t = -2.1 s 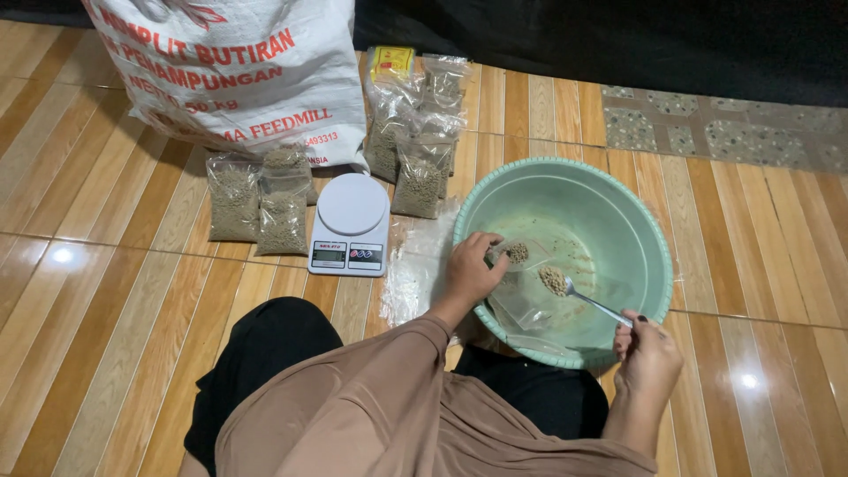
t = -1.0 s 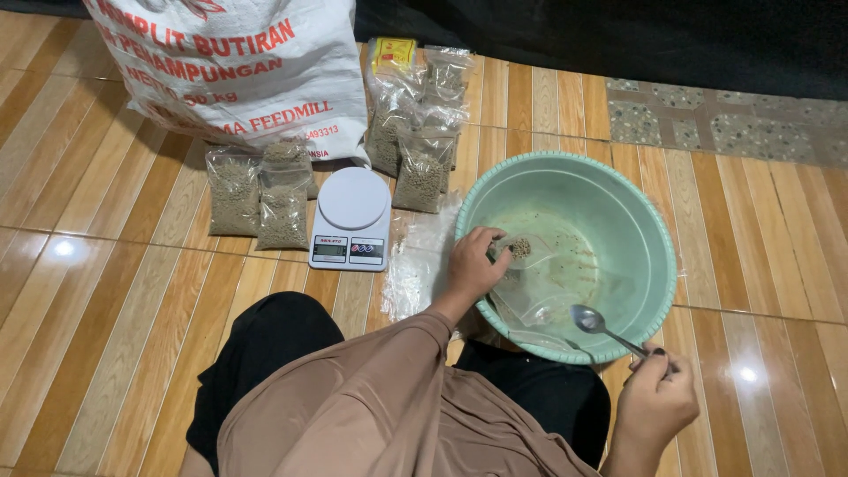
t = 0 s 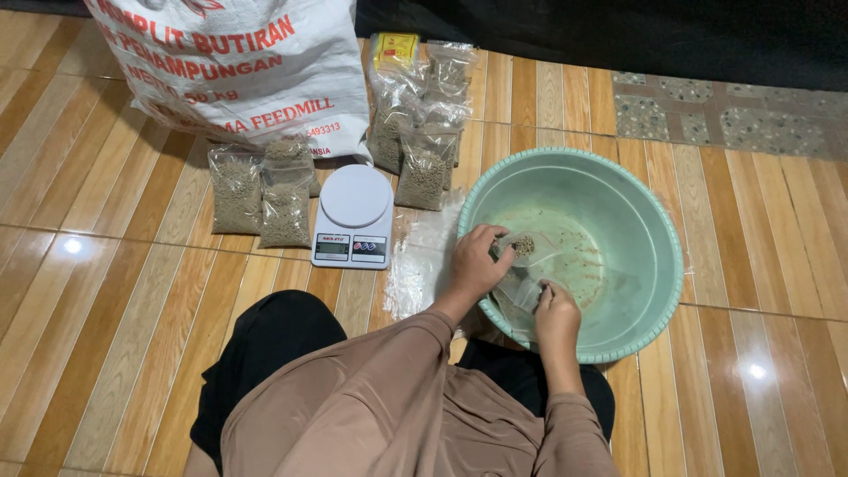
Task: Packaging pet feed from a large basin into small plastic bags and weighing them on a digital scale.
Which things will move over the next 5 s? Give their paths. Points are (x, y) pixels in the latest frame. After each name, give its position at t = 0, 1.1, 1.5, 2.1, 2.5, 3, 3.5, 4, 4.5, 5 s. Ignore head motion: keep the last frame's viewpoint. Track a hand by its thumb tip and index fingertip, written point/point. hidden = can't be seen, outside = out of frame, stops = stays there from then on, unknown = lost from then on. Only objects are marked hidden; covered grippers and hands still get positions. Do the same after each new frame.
metal spoon: (535, 282) (572, 325) (598, 344) (606, 330) (571, 274) (587, 296) (572, 308) hidden hidden hidden
small open plastic bag of feed: (514, 249) (514, 251) (515, 253) (515, 254) (512, 261) (514, 259) (511, 259) (506, 266) (510, 289) (463, 300)
left hand: (510, 249)/(506, 233) (508, 250)/(505, 234) (507, 249)/(505, 234) (509, 246)/(504, 235) (492, 245)/(504, 233) (498, 269)/(508, 236) (509, 237)/(520, 234) (507, 228)/(518, 224) (509, 240)/(529, 251) (437, 350)/(440, 287)
right hand: (548, 290)/(544, 283) (618, 351)/(609, 337) (644, 370)/(633, 359) (662, 355)/(650, 344) (616, 286)/(606, 280) (610, 335)/(608, 319) (594, 345)/(590, 329) (504, 310)/(517, 297) (486, 328)/(514, 281) (468, 343)/(472, 314)

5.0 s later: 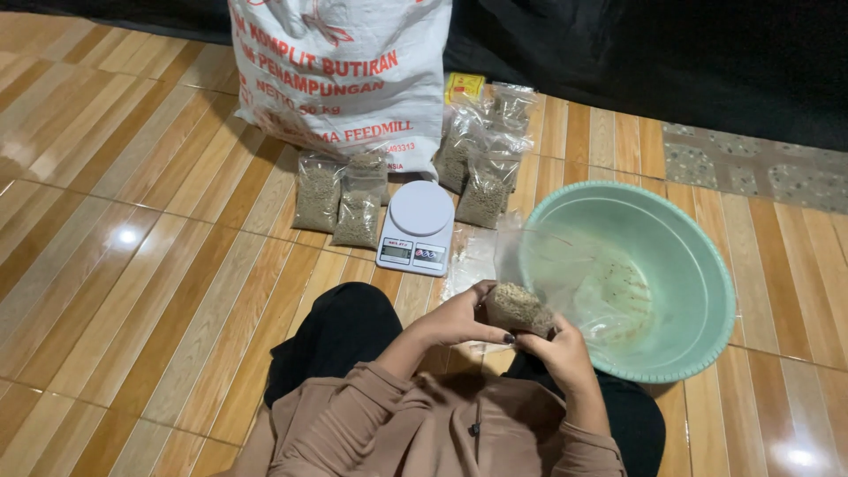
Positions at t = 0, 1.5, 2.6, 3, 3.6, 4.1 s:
small open plastic bag of feed: (523, 299) (479, 283) (441, 254) (444, 235) (425, 193) (425, 196)
left hand: (501, 338)/(503, 286) (466, 317)/(468, 295) (421, 246)/(437, 252) (399, 256)/(420, 257) (403, 264)/(416, 267) (406, 265)/(416, 268)
right hand: (524, 340)/(527, 316) (484, 320)/(496, 295) (460, 271)/(461, 251) (470, 245)/(468, 237) (444, 200)/(441, 197) (459, 203)/(455, 202)

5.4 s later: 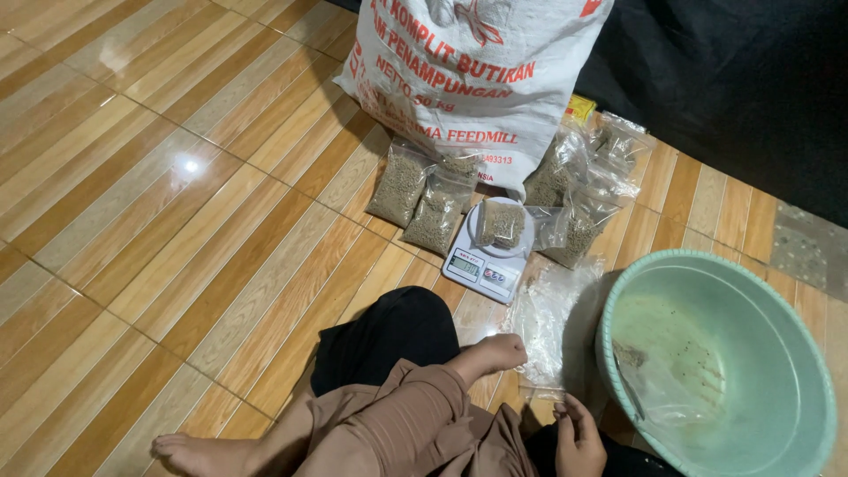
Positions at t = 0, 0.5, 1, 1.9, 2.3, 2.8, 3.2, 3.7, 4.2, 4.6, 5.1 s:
metal spoon: (628, 388) (628, 388) (628, 388) (628, 388) (628, 388) (628, 388) (628, 388) (628, 388) (627, 391) (627, 393) (709, 422)
small open plastic bag of feed: (510, 225) (510, 225) (510, 225) (510, 225) (515, 226) (516, 218) (567, 280) (559, 341) (540, 356) (548, 362) (555, 361)
left hand: (515, 358)/(510, 363) (497, 387)/(493, 395) (488, 402)/(485, 405) (513, 398)/(500, 397) (529, 373)/(528, 368) (540, 347)/(542, 354) (530, 320)/(539, 324) (521, 319)/(546, 338) (546, 374)/(533, 324) (528, 314)/(514, 327) (540, 346)/(536, 314)
right hand: (564, 417)/(568, 400) (531, 413)/(534, 405) (525, 413)/(528, 410) (566, 310)/(560, 297) (564, 241)/(573, 238) (552, 211)/(555, 213) (605, 254)/(607, 252) (558, 364)/(556, 357) (647, 400)/(649, 399) (648, 408)/(646, 410) (762, 448)/(765, 448)

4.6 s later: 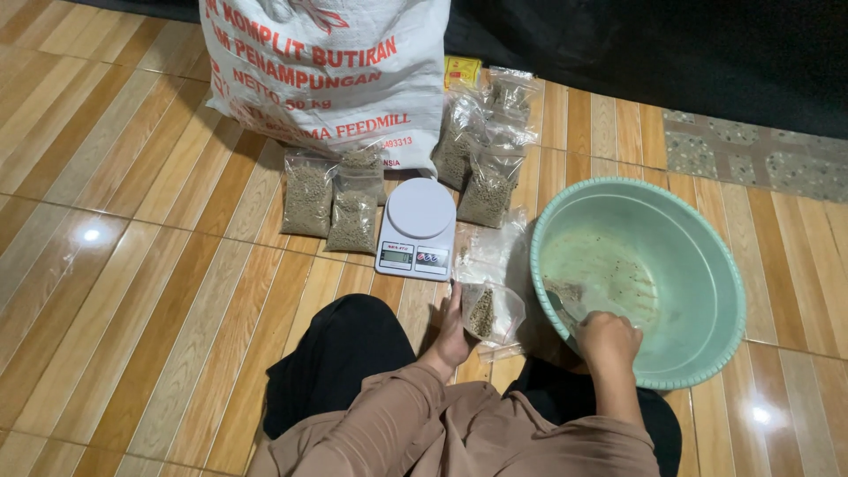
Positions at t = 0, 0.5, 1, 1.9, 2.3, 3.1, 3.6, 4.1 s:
metal spoon: (567, 318) (630, 323) (673, 355) (610, 302) (605, 299) (607, 300) (592, 301) (587, 299)
left hand: (456, 273)/(453, 290) (474, 300)/(466, 272) (454, 281)/(481, 287) (467, 295)/(465, 273) (452, 283)/(474, 275) (452, 278)/(476, 284) (452, 272)/(466, 289) (451, 270)/(456, 289)
right hand: (586, 326)/(586, 328) (673, 331)/(676, 330) (715, 373)/(710, 367) (642, 322)/(635, 311) (625, 319)/(622, 306) (630, 319)/(628, 307) (616, 315)/(617, 311) (611, 313)/(615, 308)

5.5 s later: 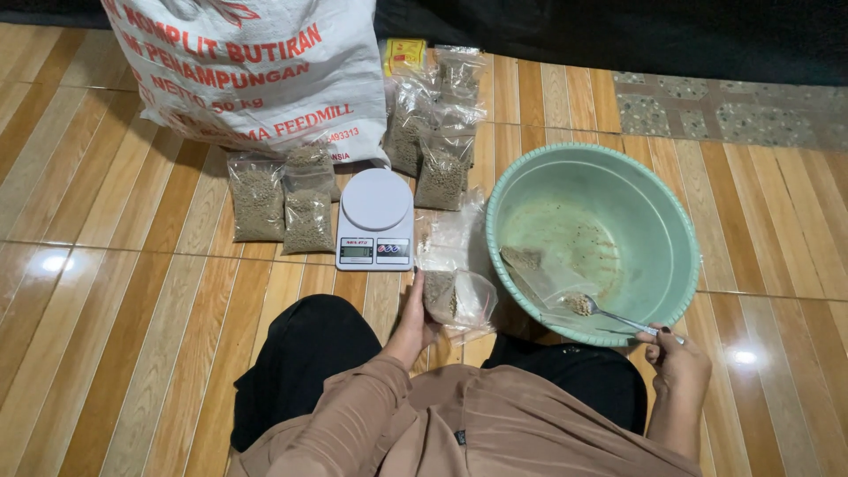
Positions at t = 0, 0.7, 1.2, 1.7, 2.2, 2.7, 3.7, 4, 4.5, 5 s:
metal spoon: (615, 317) (622, 319) (551, 300) (497, 296) (633, 316) (588, 289) (554, 261) (550, 264) (562, 271) (584, 288)
left hand: (418, 273)/(438, 278) (423, 270)/(441, 285) (428, 270)/(443, 286) (426, 268)/(442, 285) (421, 269)/(434, 281) (419, 262)/(424, 282) (418, 257)/(411, 282) stops
right hand: (666, 332)/(657, 327) (687, 335)/(678, 329) (614, 303)/(605, 294) (537, 319)/(529, 301) (684, 336)/(673, 329) (621, 308)/(613, 298) (575, 271)/(577, 268) (577, 275)/(580, 272) (594, 282)/(592, 283) (625, 295)/(622, 298)

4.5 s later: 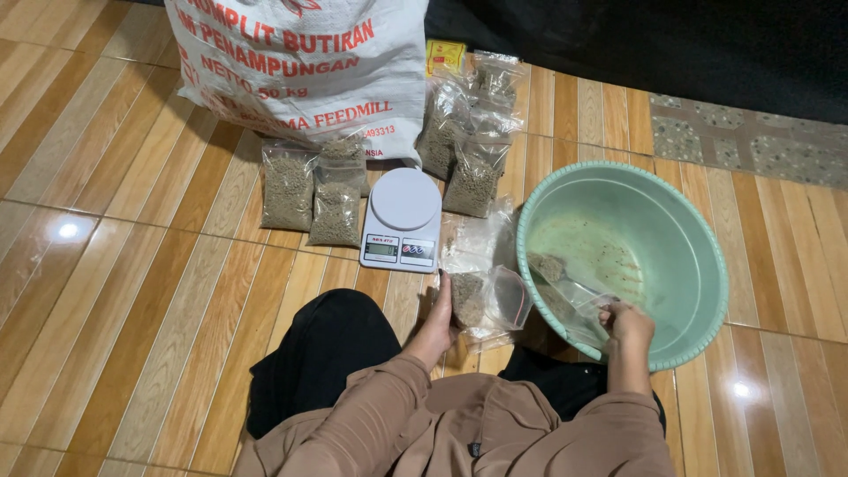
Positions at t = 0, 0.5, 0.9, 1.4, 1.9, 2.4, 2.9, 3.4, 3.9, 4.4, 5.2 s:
metal spoon: (584, 289) (606, 308) (626, 326) (632, 333) (644, 345) (640, 336) (567, 306) (494, 298) (504, 299) (573, 301) (548, 305)
small open plastic bag of feed: (485, 299) (484, 300) (483, 299) (483, 298) (481, 298) (485, 299) (488, 299) (484, 291) (487, 286) (481, 283) (478, 288)
left hand: (444, 264)/(436, 287) (444, 264)/(438, 287) (444, 274)/(461, 286) (443, 274)/(457, 287) (442, 273)/(455, 286) (443, 273)/(453, 287) (450, 272)/(454, 288) (452, 260)/(437, 284) (452, 266)/(475, 282) (444, 265)/(468, 275) (442, 260)/(467, 271)
right hand: (617, 303)/(614, 304) (648, 319)/(644, 322) (671, 338)/(665, 334) (680, 349)/(673, 345) (693, 365)/(688, 361) (698, 355)/(692, 349) (627, 311)/(620, 303) (523, 301)/(512, 295) (534, 320)/(527, 308) (606, 316)/(604, 303) (473, 326)/(497, 282)

